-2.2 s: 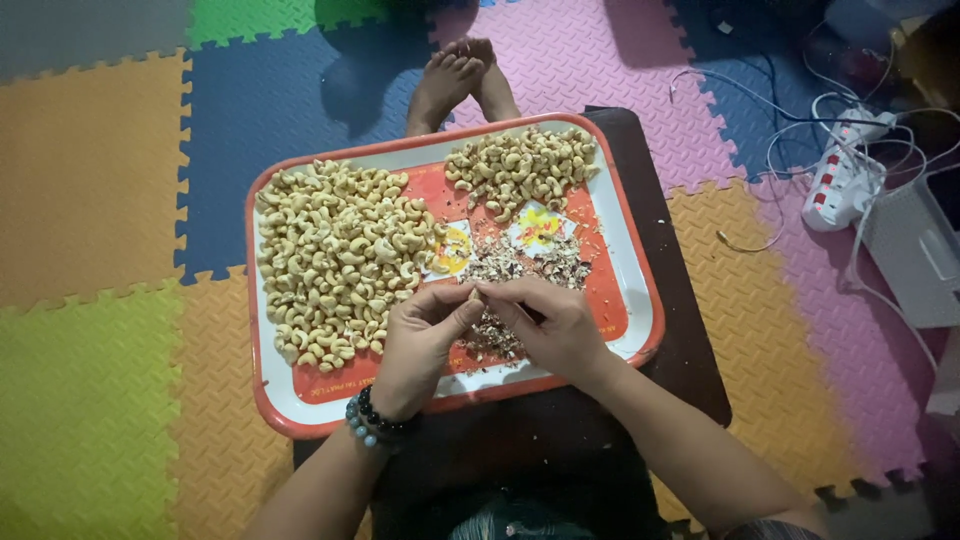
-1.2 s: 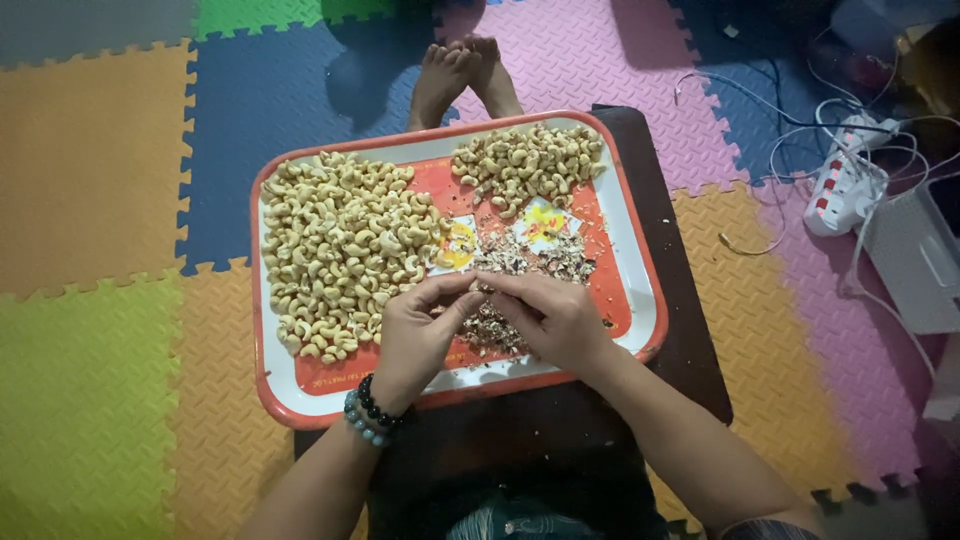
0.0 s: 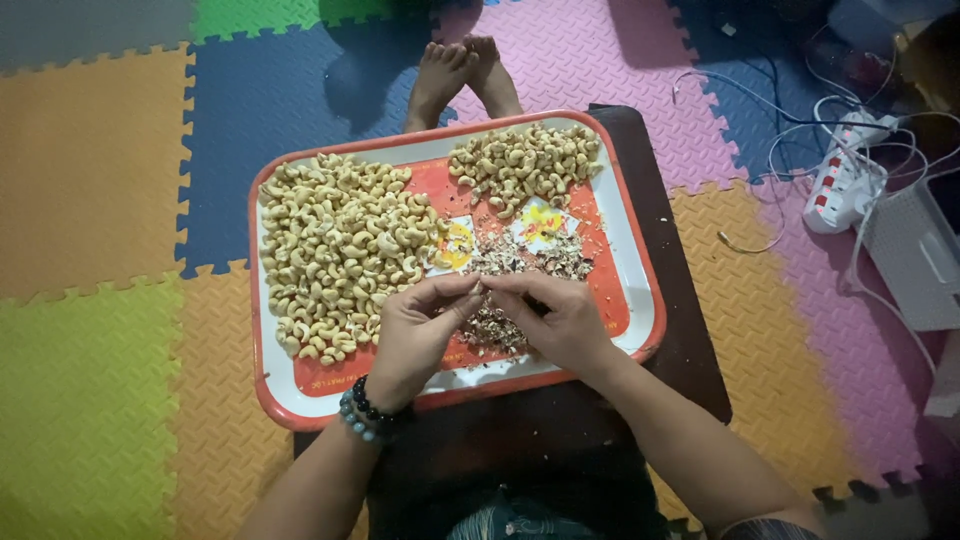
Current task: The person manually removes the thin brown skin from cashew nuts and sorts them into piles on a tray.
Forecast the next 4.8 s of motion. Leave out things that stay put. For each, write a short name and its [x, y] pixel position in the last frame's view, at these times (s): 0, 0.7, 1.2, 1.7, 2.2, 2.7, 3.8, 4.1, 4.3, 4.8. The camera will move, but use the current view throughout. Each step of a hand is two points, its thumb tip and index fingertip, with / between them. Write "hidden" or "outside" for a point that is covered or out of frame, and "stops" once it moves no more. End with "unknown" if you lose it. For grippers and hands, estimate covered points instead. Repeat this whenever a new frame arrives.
small dark peeling knife: [537, 306] [536, 308] [540, 305] [543, 299] [538, 301] [538, 305] [544, 296] [538, 305] [537, 310] [549, 289]
right hand: [496, 296]/[487, 285] [496, 291]/[486, 282] [502, 287]/[489, 278] [508, 284]/[494, 275] [500, 292]/[487, 269] [498, 296]/[486, 273] [509, 289]/[496, 275] [499, 301]/[486, 274] [500, 295]/[489, 281] [517, 280]/[502, 266]

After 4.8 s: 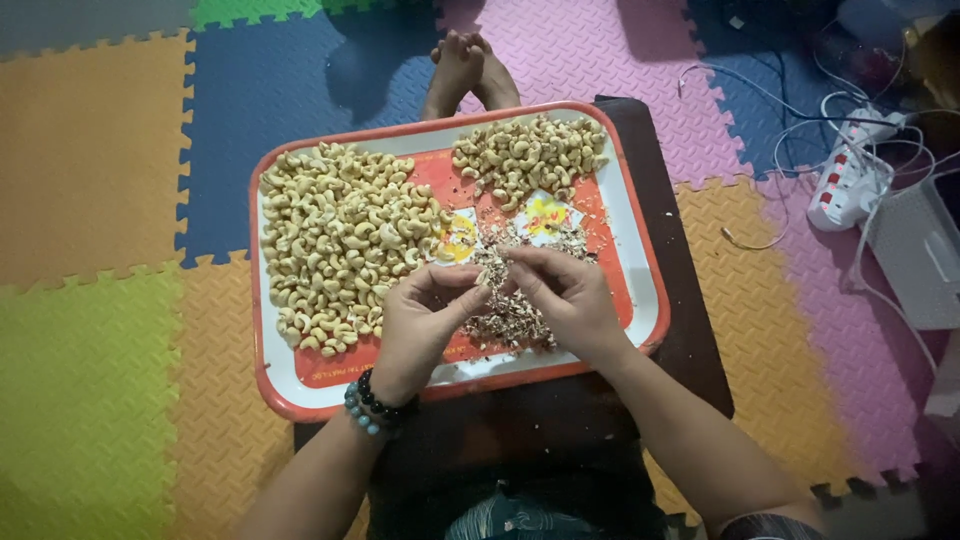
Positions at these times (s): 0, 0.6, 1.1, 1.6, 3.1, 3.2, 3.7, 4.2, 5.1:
small dark peeling knife: [550, 280] [544, 288] [549, 274] [541, 294] [545, 294] [539, 293] [534, 301] [538, 290] [541, 286]
cashew nut: hidden hidden [468, 187] [490, 273] [484, 272] [480, 270] [477, 276] [479, 268] [482, 264]
left hand: [485, 291]/[474, 281] [452, 189]/[459, 179] [466, 187]/[455, 183] [491, 280]/[491, 262] [483, 282]/[489, 278] [482, 282]/[486, 274] [490, 284]/[484, 275] [487, 279]/[486, 269] [486, 277]/[482, 250]
right hand: [518, 270]/[503, 256] [512, 277]/[496, 262] [527, 262]/[511, 233] [504, 288]/[492, 263] [512, 272]/[494, 250] [508, 277]/[493, 259] [494, 281]/[482, 262] [505, 280]/[494, 260] [505, 271]/[495, 252]

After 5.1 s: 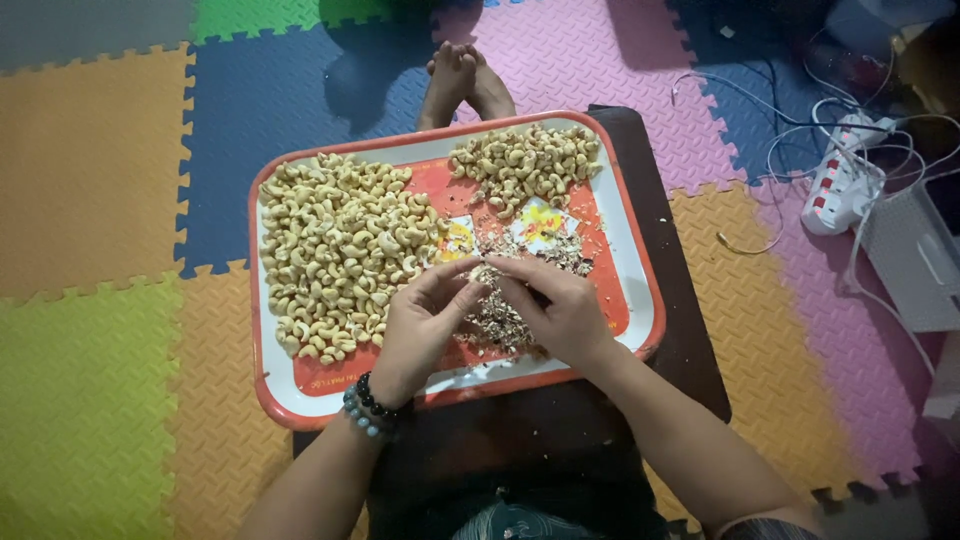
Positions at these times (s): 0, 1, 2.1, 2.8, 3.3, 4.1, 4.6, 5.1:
small dark peeling knife: [537, 294] [534, 304] [557, 287] [553, 284] [553, 285] [566, 274] [558, 282] [542, 290]
left hand: [482, 286]/[479, 260] [476, 284]/[484, 278] [471, 284]/[471, 279] [480, 283]/[486, 279] [478, 281]/[481, 268] [481, 204]/[479, 194] [504, 264]/[504, 257] [495, 283]/[497, 278]
right hand: [502, 280]/[491, 261] [503, 284]/[486, 275] [523, 265]/[513, 250] [522, 264]/[512, 251] [521, 265]/[508, 253] [538, 256]/[527, 240] [505, 276]/[513, 255] [505, 284]/[504, 283]

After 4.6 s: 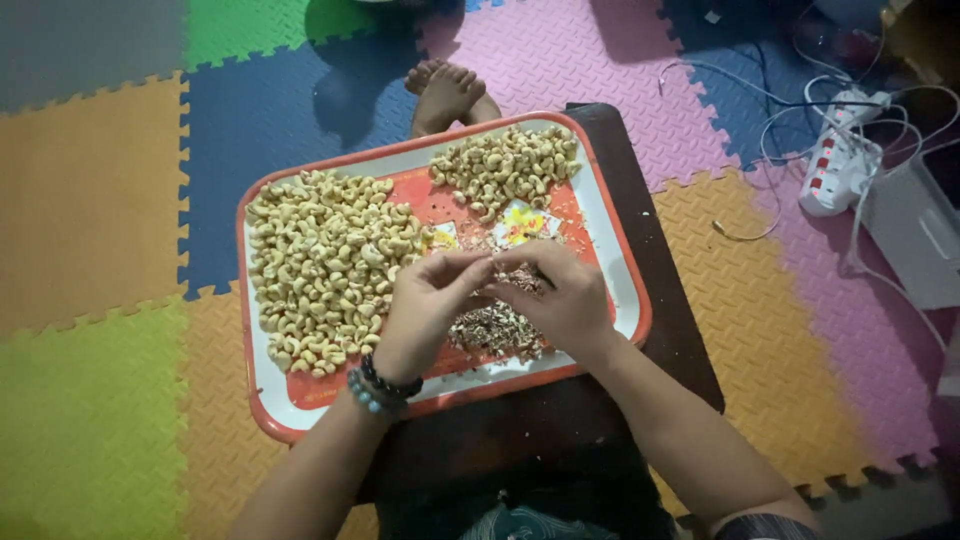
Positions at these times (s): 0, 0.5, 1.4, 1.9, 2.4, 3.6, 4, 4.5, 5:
small dark peeling knife: [543, 279] [529, 288] [554, 260] [535, 273] [537, 278] [526, 294] stops
cashew nut: [497, 266] [487, 278] [502, 280] [495, 269] [491, 277] [470, 271] stops
left hand: [489, 264]/[491, 256] [480, 283]/[482, 278] [471, 281]/[478, 267] [480, 294]/[491, 268] [482, 288]/[491, 268] [457, 268]/[468, 261] [467, 279]/[467, 259] [474, 284]/[470, 266] [475, 284]/[475, 268]
right hand: [491, 276]/[497, 254] [491, 283]/[491, 283] [519, 253]/[516, 237] [506, 274]/[509, 268] [500, 287]/[498, 282] [491, 284]/[473, 259] [490, 282]/[474, 262] [491, 279]/[480, 267] [492, 280]/[479, 275]

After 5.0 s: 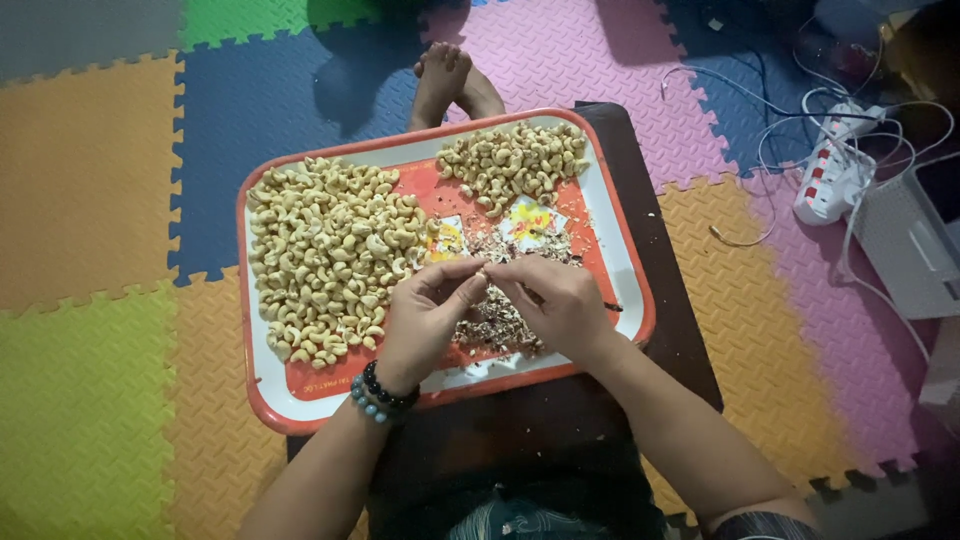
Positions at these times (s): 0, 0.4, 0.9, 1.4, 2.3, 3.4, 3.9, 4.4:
left hand: [482, 280]/[482, 264] [479, 279]/[479, 262] [474, 270]/[480, 257] [473, 272]/[484, 269] [368, 231]/[354, 198] [473, 259]/[483, 245] [474, 278]/[476, 256] [476, 280]/[477, 261]
right hand: [500, 276]/[488, 270] [495, 281]/[487, 263] [500, 276]/[490, 255] [502, 268]/[489, 260] [502, 273]/[489, 266] [501, 274]/[490, 244] [497, 283]/[486, 255] [493, 286]/[482, 260]

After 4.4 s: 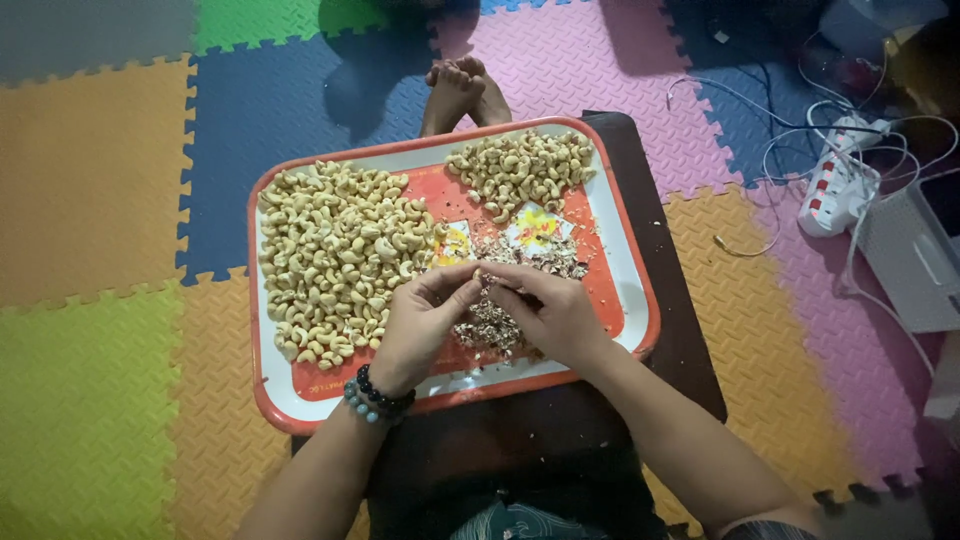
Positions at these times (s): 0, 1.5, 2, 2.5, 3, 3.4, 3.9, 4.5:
left hand: [478, 284]/[480, 266] [481, 291]/[481, 270] [463, 273]/[478, 276] [468, 284]/[476, 264] [472, 290]/[478, 275] [476, 290]/[477, 272] stops

